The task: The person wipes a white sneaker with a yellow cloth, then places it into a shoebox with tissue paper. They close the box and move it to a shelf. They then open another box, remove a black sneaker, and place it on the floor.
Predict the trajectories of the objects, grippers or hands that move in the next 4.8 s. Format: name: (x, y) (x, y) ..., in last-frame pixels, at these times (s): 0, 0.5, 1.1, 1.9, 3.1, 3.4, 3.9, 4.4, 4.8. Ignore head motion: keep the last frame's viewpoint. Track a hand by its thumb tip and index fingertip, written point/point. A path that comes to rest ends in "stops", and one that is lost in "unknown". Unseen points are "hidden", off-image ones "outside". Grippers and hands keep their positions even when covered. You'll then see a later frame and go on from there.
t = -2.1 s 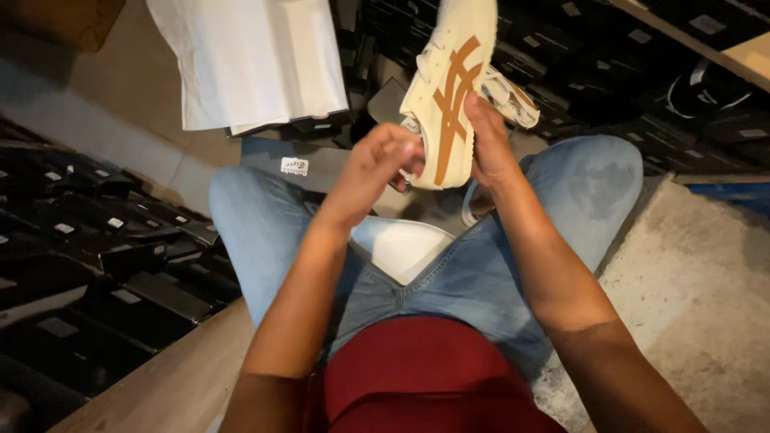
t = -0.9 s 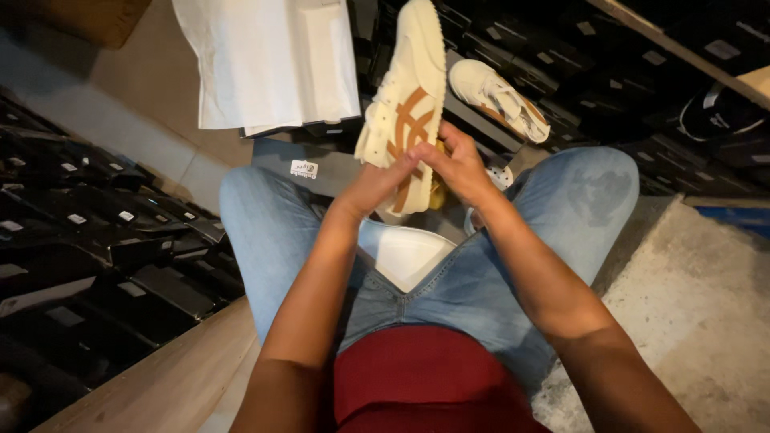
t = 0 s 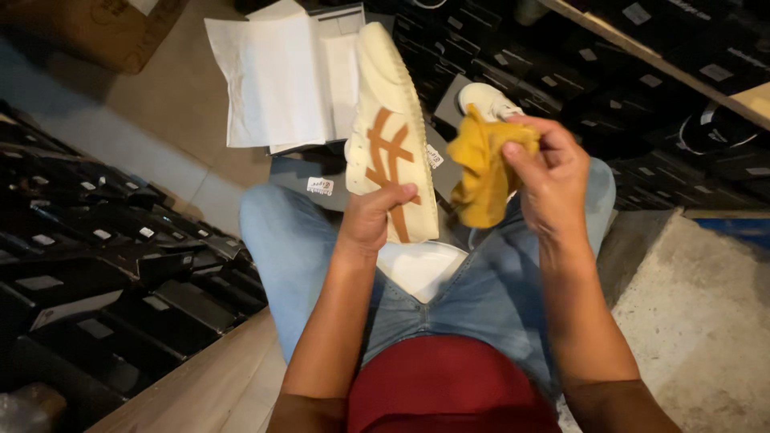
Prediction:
white sneaker with brown stripes: (387, 138) (426, 157) (429, 157) (405, 150) (385, 164) (391, 174) (341, 141) (331, 147) (331, 142)
yellow cloth: (486, 168) (496, 112) (492, 105) (444, 169) (420, 216) (423, 195) (416, 252) (415, 244) (409, 233)
left hand: (414, 193)/(405, 158) (444, 218)/(444, 199) (447, 224)/(436, 221) (418, 220)/(422, 209) (411, 220)/(404, 183) (402, 227)/(399, 194) (326, 158)/(342, 144) (300, 148)/(330, 132) (295, 141)/(321, 120)
right hand: (506, 151)/(516, 129) (499, 73)/(511, 57) (497, 114)/(522, 63) (451, 159)/(444, 147) (428, 217)/(412, 202) (430, 185)/(416, 176) (425, 252)/(411, 242) (422, 243)/(409, 236) (418, 248)/(401, 239)

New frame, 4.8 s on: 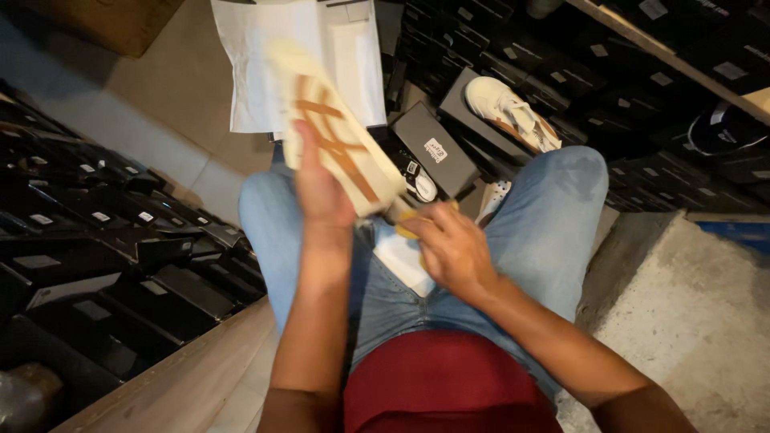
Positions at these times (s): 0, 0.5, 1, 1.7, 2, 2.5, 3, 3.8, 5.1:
white sneaker with brown stripes: (334, 130) (405, 147) (414, 182) (397, 150) (399, 149) (406, 148) (414, 144) (392, 177) (377, 157)
yellow cloth: (411, 225) (440, 219) (439, 152) (435, 182) (445, 145) (460, 197) (467, 240) (425, 168) (453, 154)
left hand: (298, 128)/(324, 108) (393, 138)/(433, 133) (408, 169)/(409, 169) (370, 126)/(384, 121) (373, 120)/(387, 113) (356, 100)/(378, 92) (417, 132)/(416, 148) (425, 188)/(427, 179) (356, 144)/(367, 158)
right hand: (420, 240)/(404, 231) (448, 189)/(449, 157) (437, 151)/(430, 141) (431, 201)/(422, 187) (445, 164)/(438, 148) (474, 208)/(445, 150) (455, 227)/(445, 164) (422, 169)/(411, 153) (460, 145)/(460, 132)

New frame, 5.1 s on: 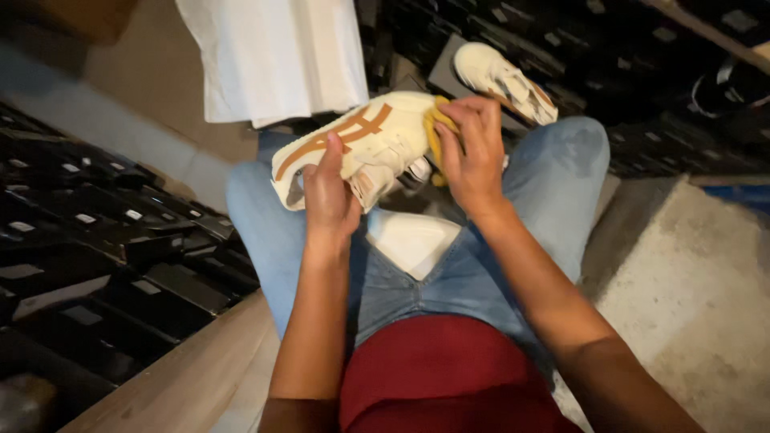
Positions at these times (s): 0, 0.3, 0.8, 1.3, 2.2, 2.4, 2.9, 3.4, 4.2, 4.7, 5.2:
white sneaker with brown stripes: (359, 142) (380, 139) (392, 128) (376, 149) (390, 157) (393, 137) (434, 129) (466, 108) (441, 115) stops
yellow cloth: (437, 135) (468, 152) (439, 132) (426, 165) (447, 145) (442, 151) (447, 155) stops
left hand: (334, 130)/(349, 143) (340, 142)/(363, 135) (350, 134)/(392, 125) (364, 154)/(389, 144) (392, 177)/(388, 186) (382, 157)/(381, 160) (440, 171)/(427, 148) (422, 184)/(407, 165) (416, 168)/(416, 168) (404, 163)/(399, 158) (429, 179)/(425, 166)
right hand: (444, 125)/(444, 111) (491, 105)/(477, 87) (436, 141)/(440, 128) (428, 135)/(430, 127) (441, 131)/(447, 103) (436, 116)/(452, 103) (469, 88)/(456, 83) (513, 68)/(498, 59) (475, 84)/(467, 73) stops

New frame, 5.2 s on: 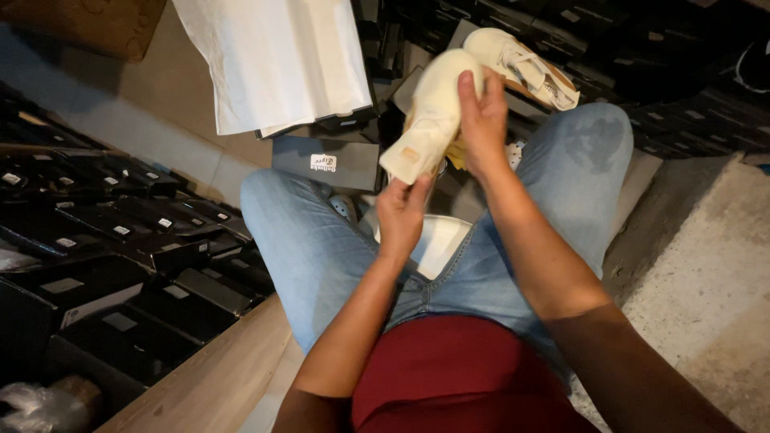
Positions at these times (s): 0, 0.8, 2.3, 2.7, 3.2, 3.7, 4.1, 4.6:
white sneaker with brown stripes: (433, 118) (408, 91) (322, 46) (321, 37) (333, 37) (322, 29) (315, 32) (307, 30)
open shoebox with tissue paper: (296, 65) (296, 65) (276, 56) (274, 69) (274, 47) stops
left hand: (429, 184)/(426, 170) (363, 167)/(360, 154) (325, 143)/(319, 119) (330, 127)/(336, 123) (323, 118)/(329, 112) (325, 122)/(328, 107) (325, 137)/(320, 106) (323, 135)/(322, 107)
right hand: (466, 82)/(466, 74) (412, 135)/(437, 88) (325, 68)/(342, 36) (332, 61)/(343, 22) (340, 62)/(351, 18) (336, 74)/(340, 28) (331, 69)/(323, 21) (338, 74)/(318, 28)

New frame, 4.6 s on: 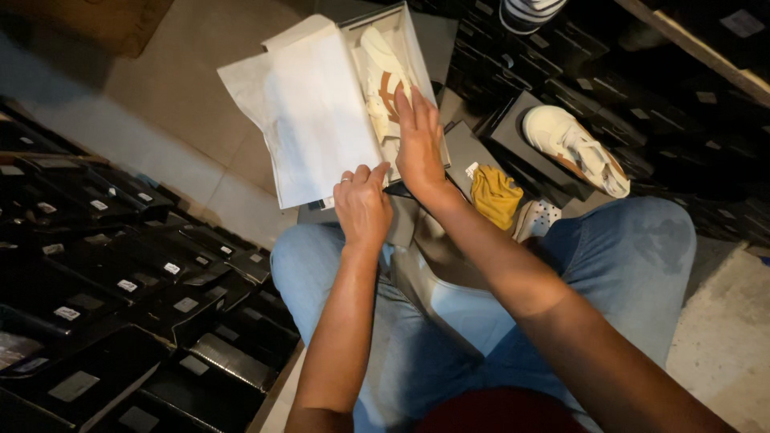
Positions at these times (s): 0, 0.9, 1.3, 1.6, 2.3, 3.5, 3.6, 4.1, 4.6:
white sneaker with brown stripes: (383, 90) (380, 90) (381, 73) (387, 71) (394, 98) stops
white sneaker with brown stripes: (575, 150) (575, 150) (575, 150) (575, 150) (557, 135) (477, 181) (468, 201) (485, 195) (458, 173)
left hand: (381, 201)/(387, 174) (384, 188)/(390, 168) (383, 188)/(390, 167) (383, 185)/(391, 166) (382, 196)/(390, 163) (476, 243)/(479, 233) (456, 250)/(483, 251) (437, 264)/(506, 260) (470, 287)/(412, 213)
right hand: (407, 140)/(398, 93) (385, 91)/(390, 23) (376, 137)/(371, 109) (379, 109)/(375, 100) (541, 141)/(546, 113) (537, 208)/(512, 214) (552, 183)/(524, 193) (548, 204)/(588, 158) (611, 211)/(535, 159)

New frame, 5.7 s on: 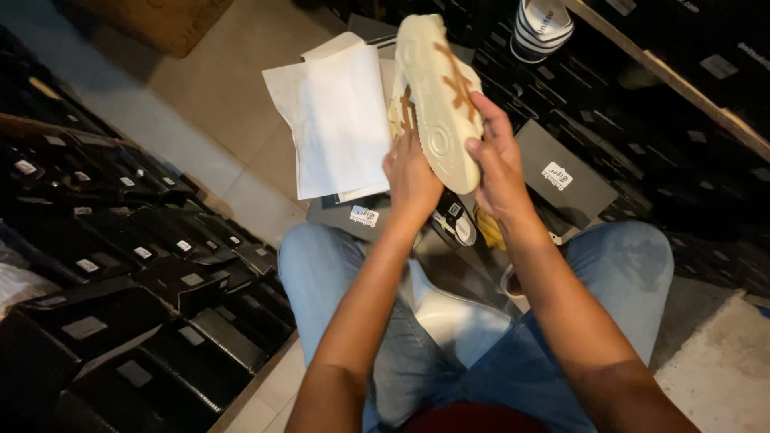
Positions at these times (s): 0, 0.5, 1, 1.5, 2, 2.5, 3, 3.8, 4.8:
white sneaker with brown stripes: (401, 114) hidden hidden hidden hidden hidden (439, 100) (446, 126) (448, 136)
white sneaker with brown stripes: (439, 102) (407, 116) (408, 100) (405, 86) (418, 94) (418, 99) (398, 92) (426, 90) (425, 89)
open shoebox with tissue paper: (355, 118) (359, 111) (372, 103) (369, 105) (383, 104) stops
left hand: (434, 157)/(426, 137) (381, 154)/(387, 148) (386, 157)/(388, 144) (400, 156)/(386, 127) (399, 154)/(394, 129) (420, 146)/(395, 123) (389, 137)/(379, 114) (420, 142)/(394, 118) (427, 143)/(436, 110)
right hand: (471, 147)/(478, 105) (430, 154)/(434, 122) (390, 160)/(399, 131) (408, 125)/(421, 95) (398, 154)/(407, 126) (444, 153)/(447, 110) (419, 134)/(474, 90) (419, 123)/(472, 90) (436, 114)/(464, 76)

